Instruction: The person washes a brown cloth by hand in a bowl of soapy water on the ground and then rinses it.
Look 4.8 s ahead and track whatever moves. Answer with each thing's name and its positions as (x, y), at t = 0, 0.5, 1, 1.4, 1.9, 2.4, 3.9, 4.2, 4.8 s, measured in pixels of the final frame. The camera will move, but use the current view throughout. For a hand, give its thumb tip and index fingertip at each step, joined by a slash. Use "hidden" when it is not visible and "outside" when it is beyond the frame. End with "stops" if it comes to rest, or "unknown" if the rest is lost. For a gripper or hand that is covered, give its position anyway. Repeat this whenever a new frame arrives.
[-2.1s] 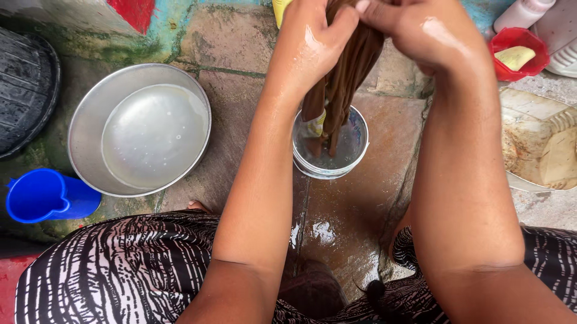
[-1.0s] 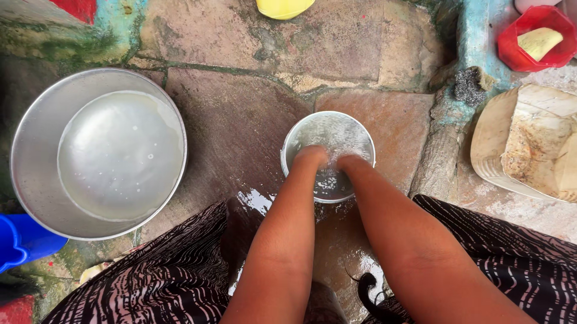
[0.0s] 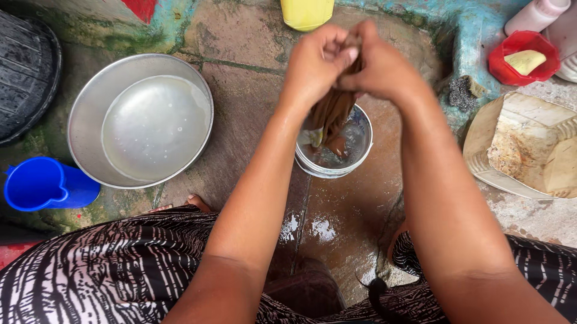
brown cloth: (335, 106) (336, 120) (364, 58) (344, 117) (329, 29) (250, 117) (254, 125) stops
white plastic bucket: (334, 142) (334, 142) (334, 142) (334, 142) (334, 142) (334, 142) (379, 123) (345, 123) (328, 108)
left hand: (351, 54)/(348, 46) (343, 135)/(320, 99) (344, 123)/(335, 119) (343, 93)/(330, 78) (285, 20)/(284, 6) (224, 97)/(225, 97) (353, 149)/(343, 131) (346, 132)/(330, 118) (313, 110)/(302, 103)
right hand: (343, 85)/(351, 50) (345, 105)/(337, 100) outside (356, 108)/(351, 111) (367, 40)/(337, 45) (291, 92)/(293, 99) (367, 97)/(381, 104) (360, 88)/(371, 102) (331, 73)/(331, 81)

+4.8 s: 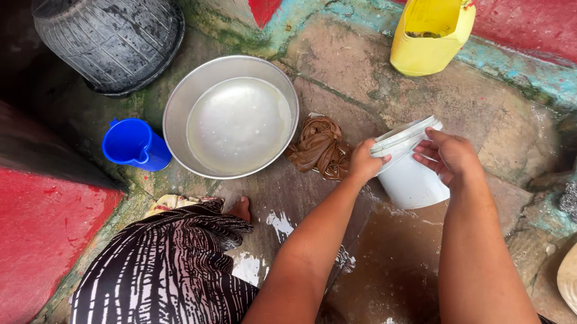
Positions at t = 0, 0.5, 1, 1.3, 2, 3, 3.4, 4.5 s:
brown cloth: (320, 148) (320, 148) (320, 148) (320, 148) (344, 143) (356, 179) stops
white plastic bucket: (413, 164) (456, 122) (454, 117) (487, 168) (483, 161) stops
left hand: (390, 156)/(381, 144) (411, 131)/(412, 131) (436, 159)/(433, 147) (404, 168)/(417, 157) (336, 136)/(337, 141) (350, 162)/(346, 164) (354, 166)/(347, 167) (356, 166)/(351, 167)
right hand: (429, 130)/(425, 136) (435, 116)/(437, 108) (451, 133)/(489, 145) (505, 198)/(521, 206) (354, 140)/(352, 150) (361, 163)/(364, 165) (364, 165)/(366, 169) (363, 168)/(367, 171)

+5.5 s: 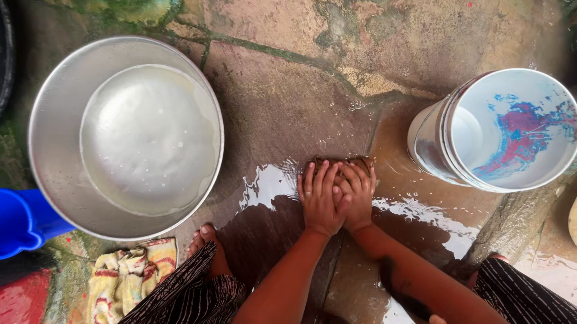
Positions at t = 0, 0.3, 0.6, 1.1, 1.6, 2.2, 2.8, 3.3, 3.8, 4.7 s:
brown cloth: (343, 176) (338, 160) (337, 154) (342, 184) (182, 200) (36, 158) (105, 164) (97, 165) outside (188, 125)
left hand: (348, 188)/(333, 160) (341, 162)/(334, 157) (334, 132)/(331, 147) (359, 153)/(356, 135) (67, 196)/(74, 153) outside outside (2, 86)/(2, 74) outside (203, 153)/(190, 140)
right hand: (332, 181)/(334, 168) (335, 158)/(339, 159) (337, 137)/(344, 146) (364, 145)/(342, 148) (209, 125)/(153, 127) outside (62, 113)/(19, 52) (4, 100)/(0, 69) unknown

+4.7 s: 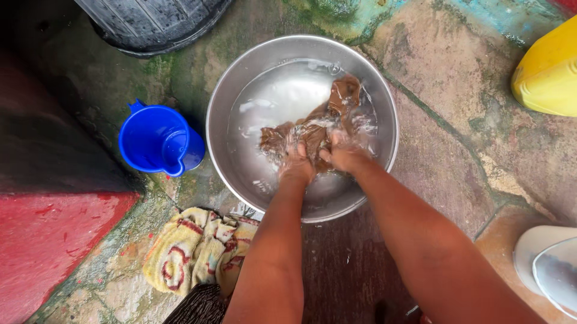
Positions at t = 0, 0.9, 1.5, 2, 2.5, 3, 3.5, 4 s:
brown cloth: (314, 131) (343, 178) (367, 68) (342, 139) (332, 152) (338, 150) (341, 161) (364, 154)
left hand: (313, 160)/(303, 143) (319, 183)/(319, 178) outside (330, 113)/(320, 91) (310, 183)/(308, 179) (316, 200)/(313, 189) (340, 167)/(332, 166) (371, 87)/(350, 92)
right hand: (320, 150)/(334, 129) (351, 184)/(350, 175) (429, 292)/(435, 291) (374, 217)/(378, 212) (358, 220)/(355, 187) (347, 205)/(349, 196) (351, 179)/(341, 160) (420, 89)/(422, 98)

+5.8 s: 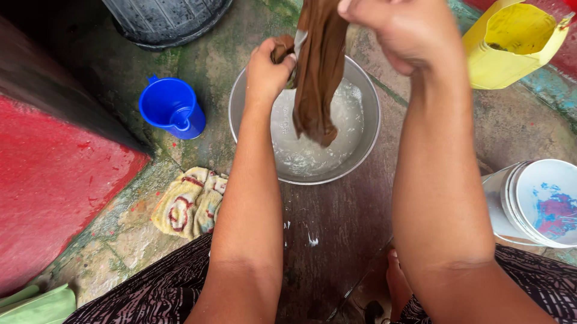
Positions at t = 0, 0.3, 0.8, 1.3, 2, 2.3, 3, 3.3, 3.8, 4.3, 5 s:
brown cloth: (316, 67) (315, 123) (294, 118) (289, 117) (301, 123) (324, 106) (352, 77) (353, 100) (323, 96) (322, 95) (347, 97)
left hand: (292, 55)/(281, 43) (313, 122)/(312, 102) (283, 147)/(289, 118) (314, 161)/(305, 120) (308, 145)/(301, 121) (332, 131)/(320, 71) (326, 79)/(328, 59) (357, 108)/(363, 78) (289, 96)/(297, 81) (291, 64)/(311, 78) (355, 116)/(356, 86)
right hand: (348, 25)/outside (336, 105)/(336, 97) (327, 155)/(327, 136) (323, 153)/(322, 136) (334, 142)/(334, 138) (343, 81)/(337, 75) (432, 80)/(429, 79) (366, 76)/(319, 96) (376, 63)/(346, 76) (323, 107)/(315, 88) (366, 80)/(336, 88)

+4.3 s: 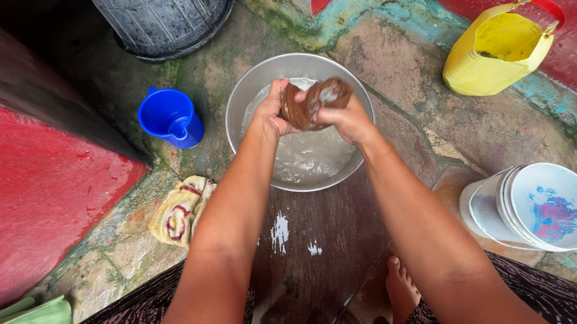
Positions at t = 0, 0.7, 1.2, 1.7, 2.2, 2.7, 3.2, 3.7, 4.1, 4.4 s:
brown cloth: (314, 103) (337, 105) (331, 86) (311, 110) (324, 134) (333, 93) (368, 81) (297, 108) (324, 160) (330, 166)
left hand: (283, 74)/(303, 87) (345, 123)/(344, 94) (303, 74)/(300, 73) (334, 90)/(331, 94) (347, 120)/(340, 111) (319, 63)/(305, 54) (374, 122)/(371, 110) (325, 45)/(324, 54) (353, 137)/(348, 140) (356, 141)/(351, 138)
right hand: (314, 115)/(306, 96) (356, 89)/(327, 97) (356, 58)/(370, 54) (279, 157)/(280, 158) (307, 175)/(299, 171) (377, 42)/(368, 31) (369, 48)/(355, 54) (287, 136)/(291, 137) (292, 197)/(288, 189) (293, 195)/(283, 185)

